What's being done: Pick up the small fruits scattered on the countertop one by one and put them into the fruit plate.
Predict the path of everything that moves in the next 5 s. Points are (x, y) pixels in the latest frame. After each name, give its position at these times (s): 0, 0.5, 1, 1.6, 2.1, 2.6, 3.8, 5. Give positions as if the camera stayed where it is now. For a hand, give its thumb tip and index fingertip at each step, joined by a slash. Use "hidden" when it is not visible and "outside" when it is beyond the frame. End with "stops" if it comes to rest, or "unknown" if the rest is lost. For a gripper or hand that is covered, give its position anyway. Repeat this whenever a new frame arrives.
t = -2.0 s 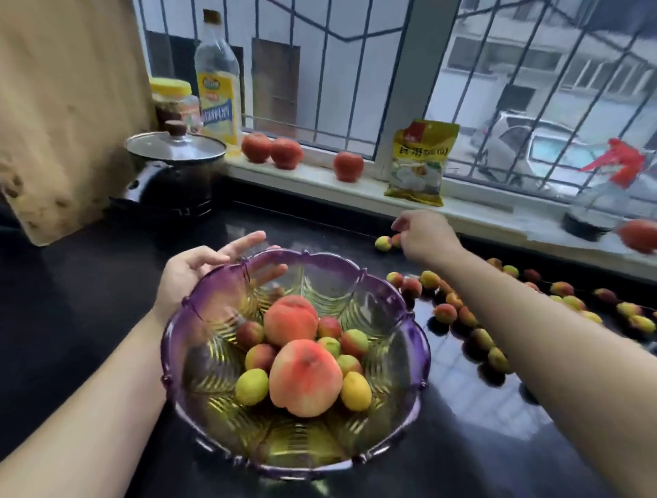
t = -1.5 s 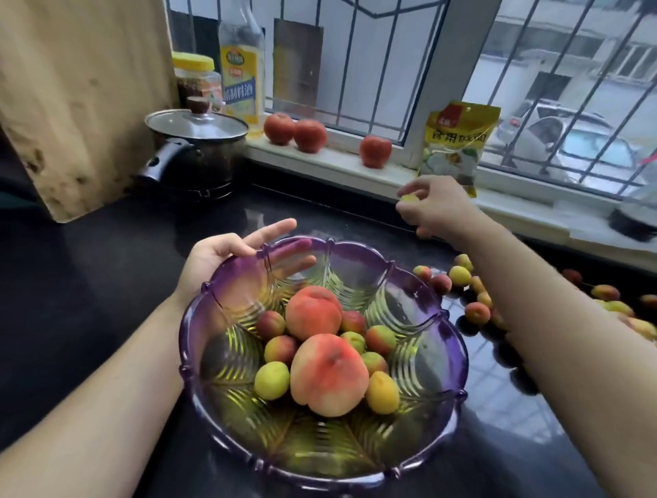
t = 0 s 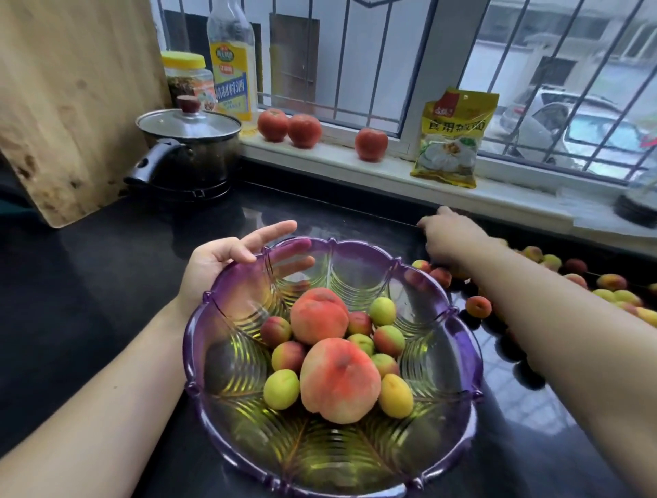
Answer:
small pink and green apricot: (428, 211) (424, 190) (362, 273) (347, 299) (354, 301) stops
yellow apricot with red blush: (421, 267) (421, 267) (421, 267) (421, 267) (421, 267) (429, 221) (427, 329) (418, 372)
right hand: (434, 241)/(419, 221) (419, 196)/(414, 173) (363, 270)/(345, 263) (354, 292)/(335, 287) (427, 245)/(415, 238) (420, 223)/(419, 210) (416, 335)/(400, 311) (436, 279)/(434, 255)

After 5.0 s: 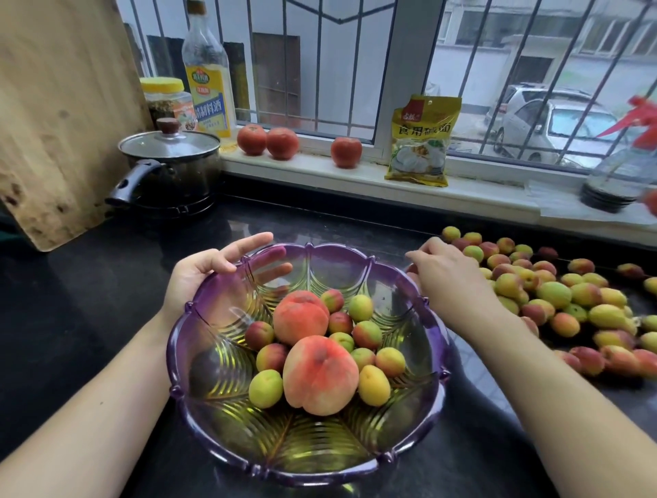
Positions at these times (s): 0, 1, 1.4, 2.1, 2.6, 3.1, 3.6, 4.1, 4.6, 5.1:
purple glass fruit bowl: (308, 361) (307, 361) (308, 362) (305, 361) (305, 361) (307, 362) (307, 361) (307, 361) (307, 351) (369, 350)
red and yellow-green apricot: (413, 272) (385, 299) (383, 312) (401, 305) stops
small orange-red apricot: (451, 298) (451, 298) (451, 298) (451, 298) (446, 296) (385, 284) (399, 325) (393, 333) (441, 320) (441, 320)
left hand: (239, 268)/(278, 239) (238, 269)/(275, 243) (234, 269)/(273, 242) (234, 269)/(276, 241) (234, 269)/(274, 242) (233, 269)/(274, 243) (234, 270)/(274, 243) (232, 270)/(271, 243) (239, 278)/(269, 244) (264, 326)/(291, 282)
right hand: (411, 275)/(408, 252) (379, 308)/(362, 292) (379, 314)/(365, 310) (451, 278)/(439, 267) (450, 292)/(434, 282) (386, 297)/(373, 271) (385, 325)/(378, 322) (403, 322)/(379, 318) (502, 264)/(481, 267) (511, 350)/(526, 345)

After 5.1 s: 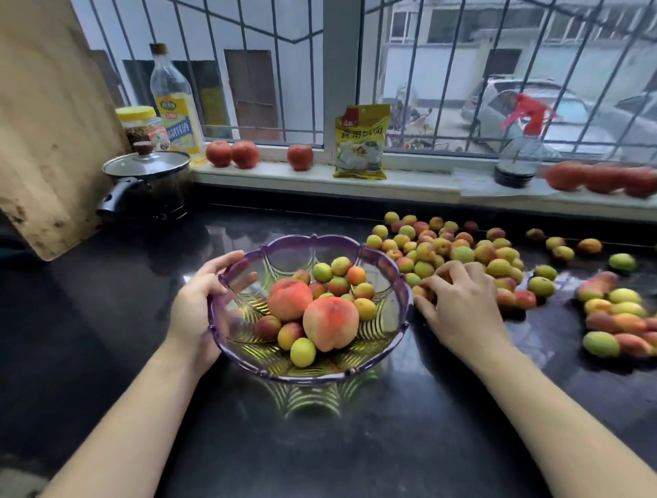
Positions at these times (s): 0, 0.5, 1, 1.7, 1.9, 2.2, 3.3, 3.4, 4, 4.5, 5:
medium green apricot: (422, 295) (448, 256) (364, 313) (361, 322) stops
large round green apricot: (462, 255) (462, 255) (462, 255) (462, 255) hidden hidden (368, 322) (369, 330) (365, 340) (372, 341) (372, 341)
right hand: (420, 299)/(433, 294) (449, 260)/(440, 241) (361, 312)/(363, 301) (361, 284)/(369, 281) (456, 241)/(449, 236) (469, 260)/(460, 250) (360, 339)/(347, 307) (355, 346)/(347, 318) (351, 349)/(366, 331) (420, 247)/(439, 242) (404, 241)/(402, 225)

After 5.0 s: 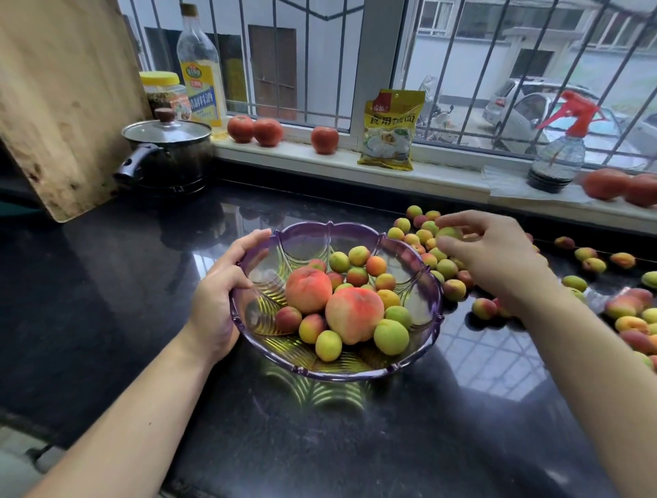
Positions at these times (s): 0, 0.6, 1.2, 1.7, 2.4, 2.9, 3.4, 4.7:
purple glass fruit bowl: (336, 300) (342, 313) (343, 314) (343, 314) (346, 314) (347, 314) (355, 315) (356, 318)
green apricot with red patch: (448, 237) (409, 342) (408, 350) (405, 345) stops
golden yellow apricot: hidden hidden hidden hidden hidden (404, 291) (321, 280) (286, 295)
left hand: (249, 279)/(273, 238) (247, 270)/(261, 247) (255, 276)/(277, 245) stops
right hand: (436, 236)/(434, 219) (395, 345)/(406, 332) (416, 336)/(423, 338) (396, 320)/(414, 311) (497, 284)/(503, 280) (423, 306)/(393, 273) (328, 273)/(313, 266) (405, 219)/(393, 216)

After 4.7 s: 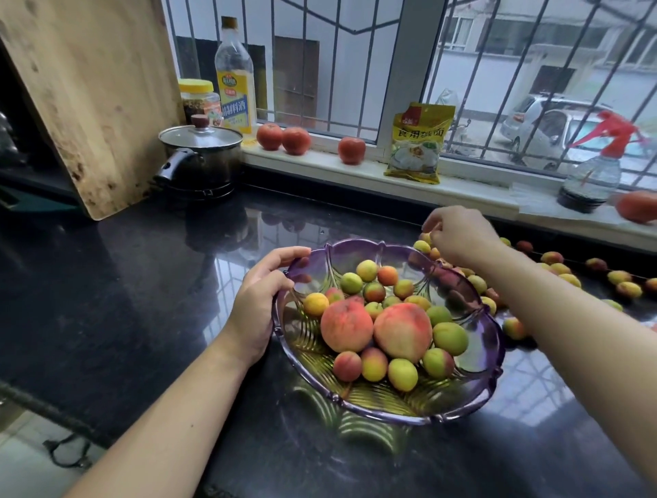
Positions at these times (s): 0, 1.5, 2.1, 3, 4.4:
golden apricot with red side: hidden (351, 265) (305, 310) (305, 319) (305, 319)
right hand: (435, 233)/(422, 229) (359, 275)/(338, 247) (286, 317)/(289, 295) (424, 250)/(417, 239) (307, 357)/(296, 330)

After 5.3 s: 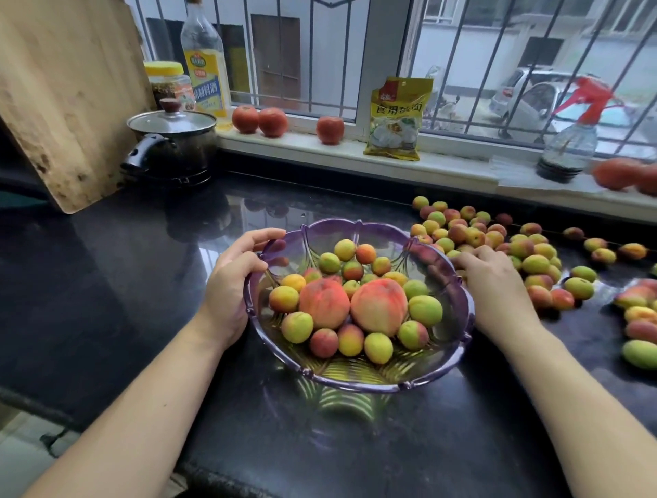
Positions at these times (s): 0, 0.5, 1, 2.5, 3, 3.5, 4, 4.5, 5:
purple glass fruit bowl: (358, 304) (358, 304) (357, 303) (355, 304) (381, 295) stops
lime-colored apricot with orange blush: hidden hidden (384, 311) (343, 357) (400, 350) stops
yellow and pink apricot: (491, 298) (491, 298) (491, 298) (491, 298) (509, 282) (529, 265) (435, 337) (424, 344) (424, 344)
left hand: (262, 266)/(284, 238) (261, 266)/(282, 238) (260, 266)/(281, 238) (263, 266)/(285, 239) (297, 288)/(312, 244) stops
right hand: (451, 281)/(452, 266) (475, 245)/(481, 222) (377, 330)/(358, 311) (341, 332)/(325, 318) (485, 309)/(496, 299) (524, 271)/(530, 248) (437, 344)/(411, 328) (436, 318)/(419, 302) (500, 304)/(505, 282)

